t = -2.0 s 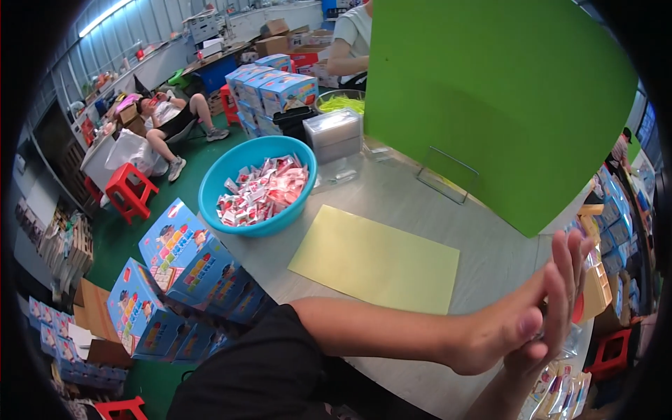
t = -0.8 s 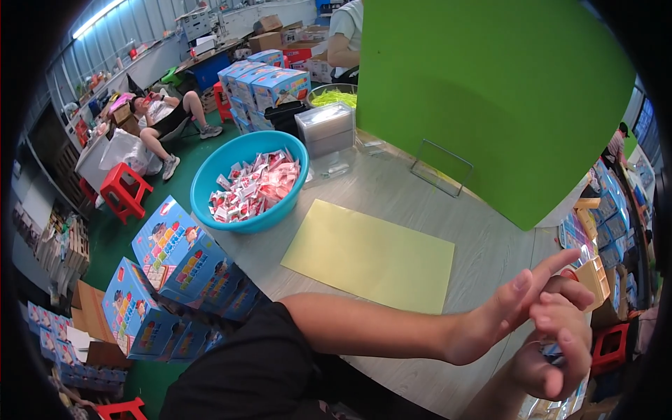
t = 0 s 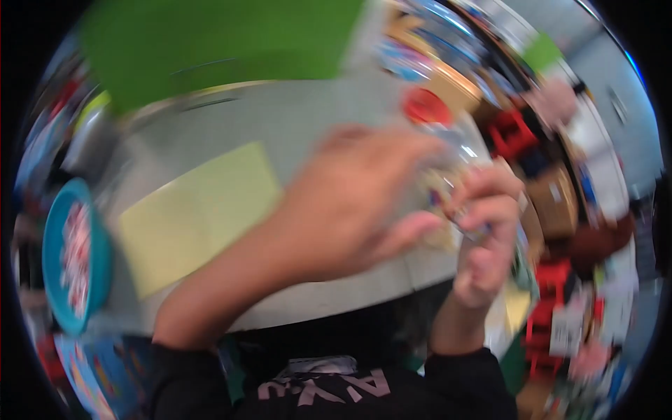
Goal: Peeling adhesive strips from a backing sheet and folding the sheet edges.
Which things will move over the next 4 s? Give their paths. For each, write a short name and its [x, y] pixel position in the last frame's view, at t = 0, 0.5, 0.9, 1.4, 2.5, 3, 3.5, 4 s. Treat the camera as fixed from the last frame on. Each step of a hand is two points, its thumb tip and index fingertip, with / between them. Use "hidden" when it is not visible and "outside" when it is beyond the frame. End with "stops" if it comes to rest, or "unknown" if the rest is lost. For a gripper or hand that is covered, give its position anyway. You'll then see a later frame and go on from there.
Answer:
large yellow backing sheet: [197, 215] [197, 215] [197, 215] [197, 215] [197, 215] [197, 215] [197, 215] [253, 260]
crumpled wad of adhesive strips: [470, 218] [563, 334] [513, 360] hidden hidden hidden hidden hidden
large clear plastic bag: hidden [468, 315] [468, 315] [468, 315] [464, 318] [491, 316] [489, 323] [484, 321]
left hand: [423, 226]/[440, 158] [384, 202]/[375, 181] [367, 220]/[367, 213] [385, 276]/[375, 268] [315, 269]/[303, 261] [313, 271]/[304, 261] [218, 232]/[219, 210] [222, 250]/[219, 220]
right hand: [481, 258]/[468, 223] [561, 330]/[568, 325] [516, 354]/[516, 357] [505, 327]/[500, 332] [506, 337]/[498, 344] [528, 324]/[523, 330] [538, 325]/[537, 325] [533, 313]/[534, 315]

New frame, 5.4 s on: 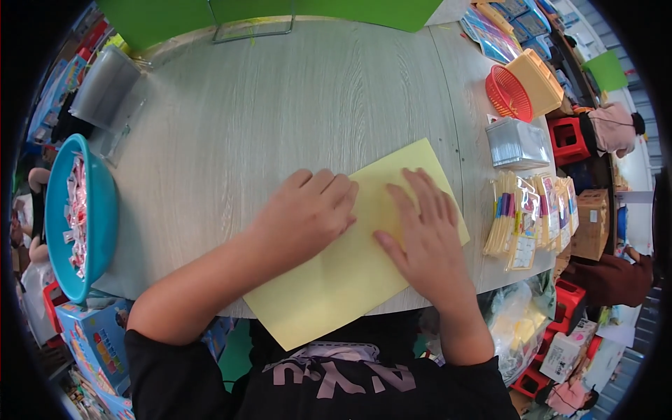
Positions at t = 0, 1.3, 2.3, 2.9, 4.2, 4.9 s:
large yellow backing sheet: [352, 252] [349, 246] [339, 248] [321, 263] [314, 224] [354, 193]
left hand: [339, 221]/[348, 192] [334, 236]/[360, 203] [237, 237]/[231, 188] [242, 198]/[247, 168] [334, 139]/[342, 122] [307, 95]/[290, 73]
right hand: [384, 231]/[399, 187] [396, 240]/[409, 190] [425, 233]/[449, 191] [382, 243]/[393, 218] [386, 156]/[396, 118] [459, 135]/[451, 124]

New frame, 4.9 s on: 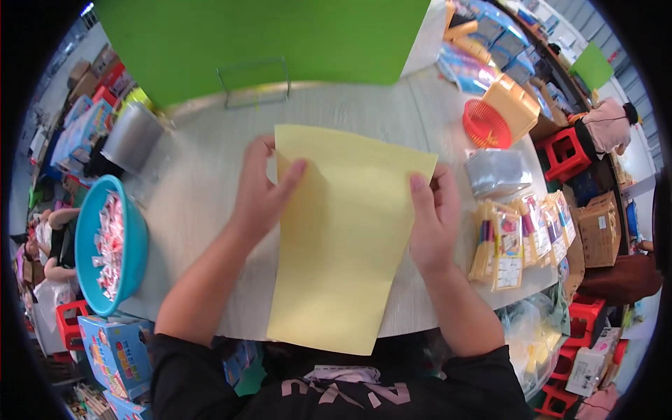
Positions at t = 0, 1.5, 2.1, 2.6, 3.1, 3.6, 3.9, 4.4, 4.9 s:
large yellow backing sheet: [341, 236] [339, 165] [337, 196] [319, 219] [321, 242] [330, 286] [339, 260] [337, 225] [329, 267]
left hand: [298, 161]/[284, 143] [216, 49]/[239, 79] [184, 79]/[201, 78] [146, 98]/[163, 90] [132, 102]/[142, 111] [42, 118]/[54, 130] [62, 132]/[83, 137] [219, 295]/[217, 288] [290, 345]/[290, 338]
right hand: [417, 178]/[411, 170] [480, 99]/[471, 89] [454, 168]/[466, 148] [483, 214]/[488, 195] [483, 284]/[482, 256] [497, 331]/[499, 300] [481, 296]/[494, 281] [425, 305]/[418, 302] [413, 326]/[413, 321]

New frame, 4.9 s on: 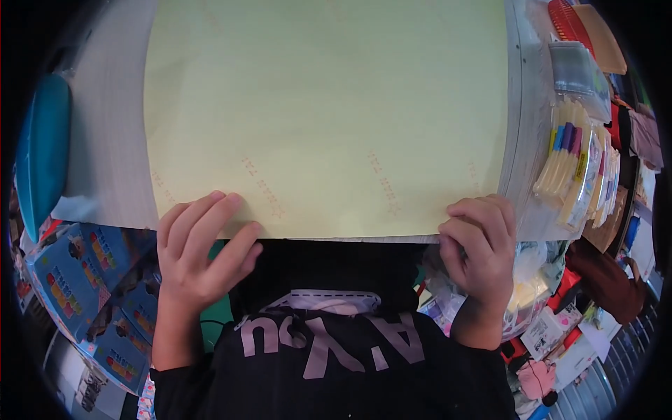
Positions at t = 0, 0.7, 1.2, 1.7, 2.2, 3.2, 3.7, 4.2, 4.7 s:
large yellow backing sheet: [328, 105] [329, 106] [339, 80] [351, 83] [358, 91] [348, 90] [345, 88] [337, 95] [334, 92]
left hand: [249, 237]/[249, 226] [231, 202]/[223, 199] [234, 131]/[231, 121] [303, 141]/[304, 130] [288, 159]/[282, 153] [274, 170]/[283, 138] [370, 244]/[386, 198] [365, 243]/[383, 192] [363, 236]/[391, 187]
right hand: [443, 231]/[449, 226] [440, 209]/[449, 204] [447, 158]/[455, 155] [451, 151]/[442, 141] [450, 163]/[448, 147] [440, 170]/[443, 157] [438, 171]/[440, 157] [443, 178]/[443, 160] [433, 229]/[425, 221]

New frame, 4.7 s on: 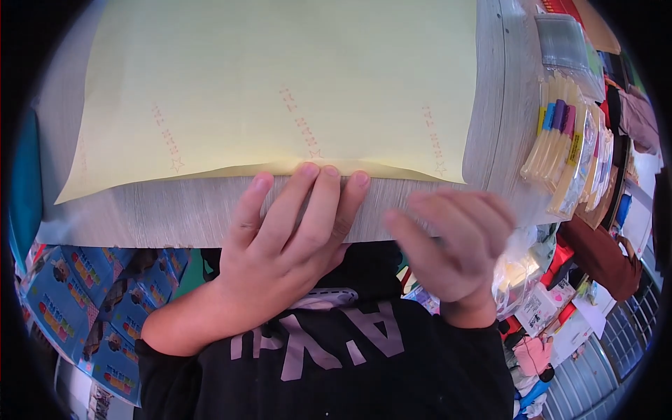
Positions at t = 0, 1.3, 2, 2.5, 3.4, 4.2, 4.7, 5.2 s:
large yellow backing sheet: [281, 79] [280, 78] [264, 73] [263, 65] [248, 49] [269, 15] [269, 5] [281, 13]
left hand: [328, 232]/[353, 178] [306, 230]/[335, 177] [258, 234]/[232, 171] [246, 237]/[173, 160] [172, 234]/[100, 170] [197, 225]/[132, 180] [202, 232]/[136, 182] [204, 232]/[138, 181]
right hand: [403, 222]/[391, 215] [412, 228]/[428, 174] unknown

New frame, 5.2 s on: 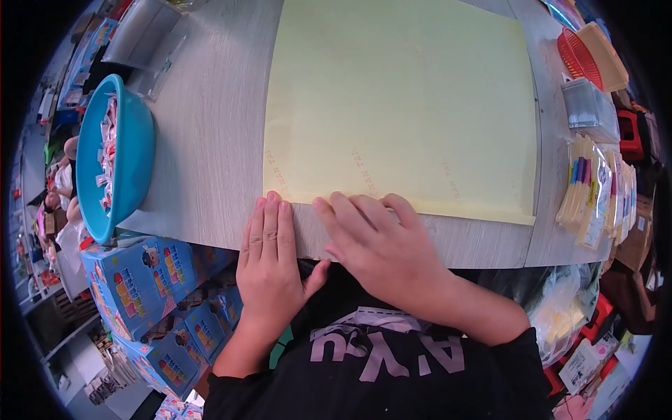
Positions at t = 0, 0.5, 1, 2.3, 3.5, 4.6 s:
large yellow backing sheet: [404, 105] [408, 109] [439, 112] [347, 116] [358, 65] [446, 52]
left hand: [327, 254]/[280, 203] [337, 259]/[276, 204] [305, 240]/[275, 198] [366, 254]/[356, 202] [320, 190]/[287, 172] [435, 120]/[421, 100]
right hand: [343, 248]/[329, 205] [432, 256]/[442, 214] [470, 255]/[491, 213] [433, 232]/[434, 199] [436, 200]/[447, 177] [467, 106]/[454, 107]

